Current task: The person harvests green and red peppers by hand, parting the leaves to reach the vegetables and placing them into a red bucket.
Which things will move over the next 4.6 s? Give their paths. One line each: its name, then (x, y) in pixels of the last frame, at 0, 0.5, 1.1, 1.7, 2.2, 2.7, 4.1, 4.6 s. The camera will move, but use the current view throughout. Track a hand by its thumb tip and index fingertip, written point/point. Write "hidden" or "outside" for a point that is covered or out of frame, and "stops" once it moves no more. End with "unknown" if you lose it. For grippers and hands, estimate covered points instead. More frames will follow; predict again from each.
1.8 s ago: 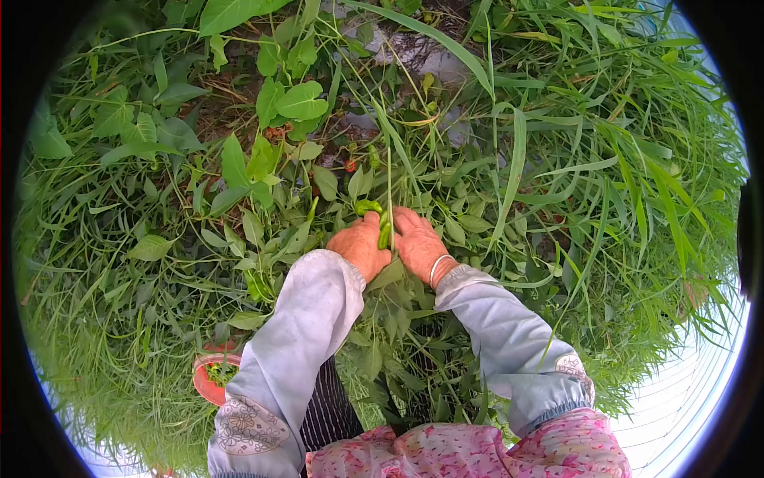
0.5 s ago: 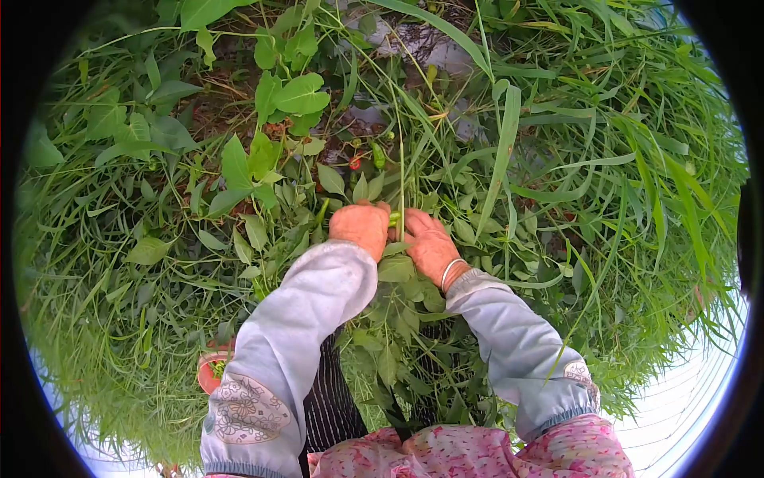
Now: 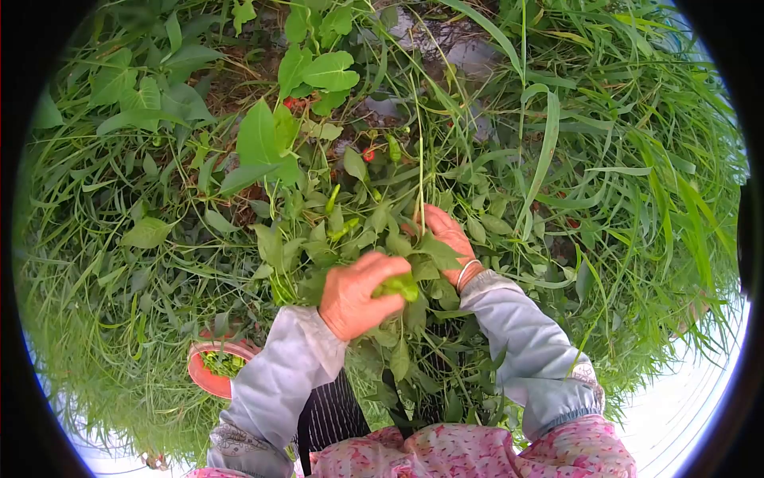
bunch of green peppers: (398, 287) (381, 220) (405, 257) (404, 259) (403, 260) (403, 261) hidden (405, 272)
small bunch of green peppers: (393, 148) (393, 148) (384, 169) (372, 196) hidden hidden hidden (379, 180)
left hand: (395, 292)/(399, 262) (387, 232)/(387, 211) (403, 272)/(396, 248) (403, 270)/(396, 247) (404, 273)/(395, 254) (403, 270)/(397, 250) (400, 272)/(394, 251) (401, 282)/(395, 256)
right hand: (422, 245)/(408, 225) (429, 255)/(410, 233) (382, 165)/(382, 153) (393, 203)/(384, 187) (365, 175)/(371, 172) (371, 187)/(380, 179) (369, 190)/(369, 182) (361, 192)/(365, 169)

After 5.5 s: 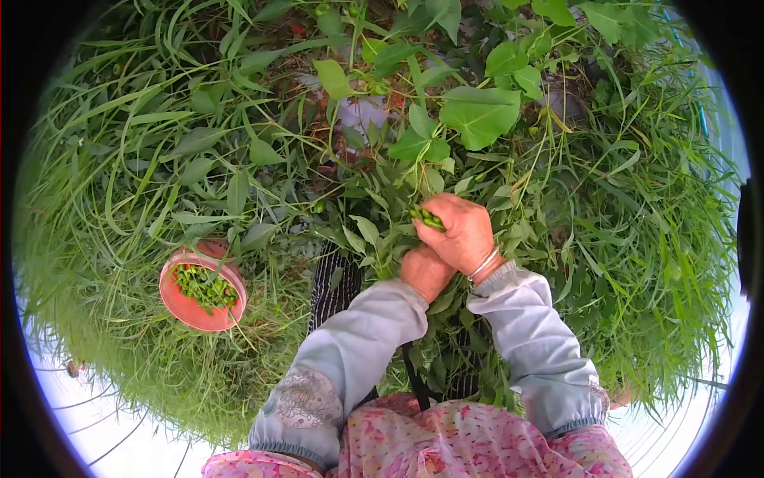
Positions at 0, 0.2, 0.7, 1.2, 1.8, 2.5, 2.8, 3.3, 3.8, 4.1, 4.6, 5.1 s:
bunch of green peppers: (472, 261) (471, 264) (300, 270) (279, 270) (252, 283) hidden hidden hidden hidden hidden hidden hidden
small bunch of green peppers: (429, 219) (389, 281) (375, 242) (322, 257) (350, 263) hidden hidden hidden hidden hidden hidden hidden
left hand: (453, 261)/(449, 252) (446, 261)/(444, 250) (312, 268)/(312, 255) (292, 273)/(282, 261) (263, 281)/(253, 269) (185, 305)/(180, 300) (239, 304)/(240, 300) (243, 250)/(238, 241) (274, 263)/(271, 250) (280, 318)/(285, 299) (316, 179)/(330, 161) (305, 237)/(308, 214)
right hand: (419, 224)/(428, 210) (382, 282)/(389, 269) (365, 247)/(356, 231) (305, 268)/(315, 252) (336, 264)/(341, 235) (217, 313)/(216, 301) (282, 270)/(279, 263) (277, 226)/(273, 209) (301, 250)/(301, 246) (336, 276)/(336, 274) (349, 285)/(345, 284) (331, 241)/(324, 231)

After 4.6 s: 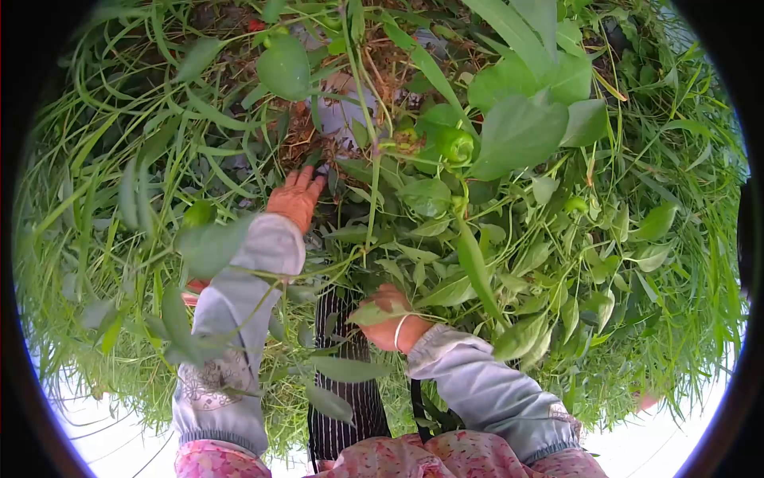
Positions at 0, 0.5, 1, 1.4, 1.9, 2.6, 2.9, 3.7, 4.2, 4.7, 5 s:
left hand: (303, 201)/(318, 176) (302, 267)/(302, 240) (312, 287)/(314, 267) (309, 239)/(308, 238) (325, 269)/(310, 259) (313, 281)/(306, 274) (245, 223)/(244, 218) (279, 223)/(271, 219) (311, 285)/(311, 267) (311, 294)/(310, 286) (269, 219)/(270, 213)
right hand: (357, 320)/(352, 319) (325, 285)/(316, 270) (310, 238)/(314, 239) (321, 247)/(320, 244) (318, 243)/(317, 243) (325, 246)/(327, 243) (331, 249)/(331, 243) (329, 250)/(326, 245) (314, 251)/(310, 217) (324, 261)/(331, 253) (322, 258)/(327, 252)

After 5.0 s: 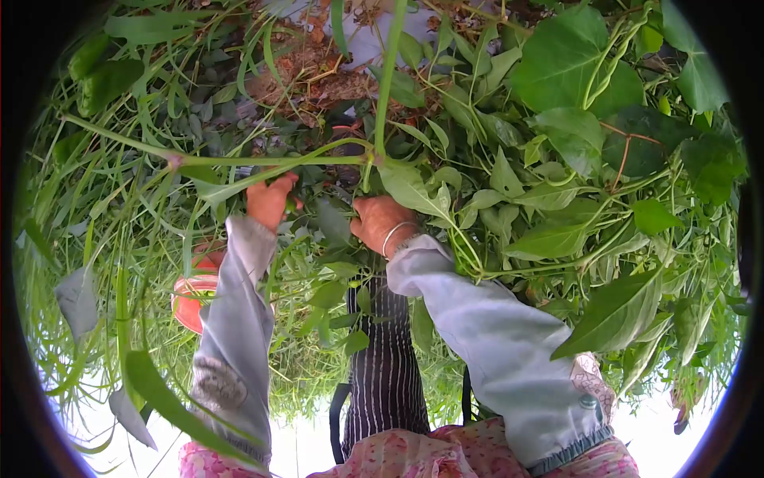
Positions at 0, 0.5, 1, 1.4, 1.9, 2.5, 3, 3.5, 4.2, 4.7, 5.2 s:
left hand: (286, 177)/(288, 169) (295, 147)/(294, 140) (274, 175)/(272, 173) (267, 177)/(265, 174) (296, 202)/(295, 187) (334, 237)/(322, 220) (339, 238)/(327, 221) (216, 322)/(201, 315) (291, 197)/(286, 193) (334, 225)/(336, 221) (341, 238)/(329, 224)
right hand: (358, 221)/(363, 212) (370, 211)/(370, 200) (354, 222)/(362, 216) (361, 221)/(368, 214) (353, 222)/(362, 212) (363, 225)/(365, 207) (399, 206)/(391, 189) (377, 214)/(379, 208) (362, 226)/(364, 216) (366, 225)/(366, 211) (257, 243)/(247, 235)

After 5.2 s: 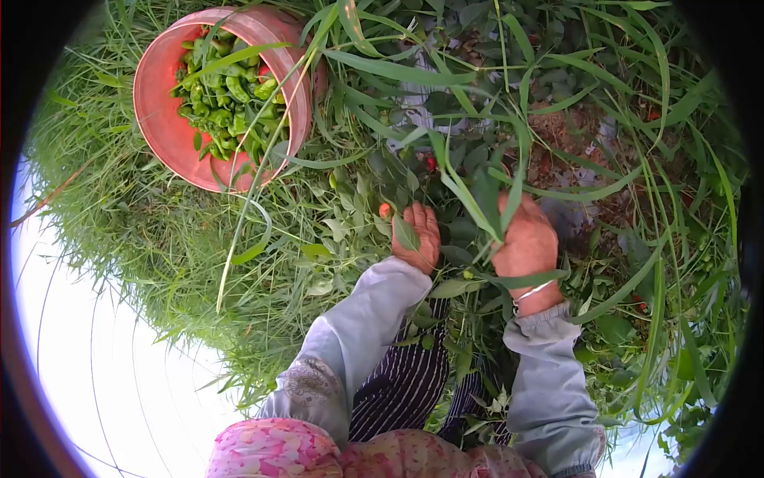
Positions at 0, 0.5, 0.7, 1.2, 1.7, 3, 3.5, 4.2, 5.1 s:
left hand: (429, 229)/(427, 206) (406, 259)/(411, 245) (395, 166)/(396, 160) (421, 156)/(417, 148) (496, 142)/(485, 130) (496, 109)/(499, 113) (485, 102)/(492, 104) outside outside
right hand: (499, 218)/(495, 197) (409, 241)/(400, 235) (407, 243)/(396, 238) (415, 242)/(402, 226) (444, 272)/(437, 268) (485, 174)/(510, 135) (476, 217)/(463, 213) outside/(575, 462) unknown

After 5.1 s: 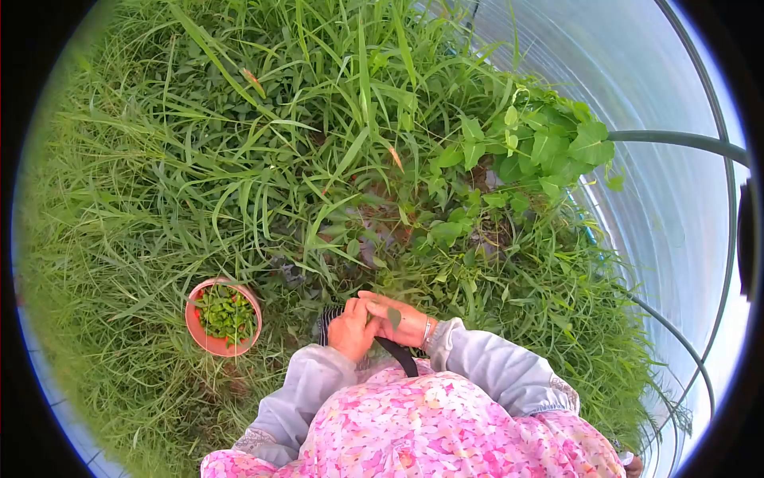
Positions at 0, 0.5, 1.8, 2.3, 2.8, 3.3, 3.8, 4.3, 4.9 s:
left hand: (377, 319)/(369, 306) (307, 322)/(308, 316) (215, 330)/(208, 330) (233, 303)/(233, 300) (239, 319)/(242, 315) (275, 291)/(276, 288) (355, 235)/(358, 234) (419, 200)/(421, 185) (412, 201)/(410, 202)
right hand: (372, 302)/(358, 296) (322, 309)/(323, 307) (357, 288)/(361, 291) (409, 273)/(411, 276) (431, 279)/(434, 282) (398, 211)/(401, 207) (407, 185)/(411, 184) (428, 212)/(425, 206) (421, 199)/(417, 202)

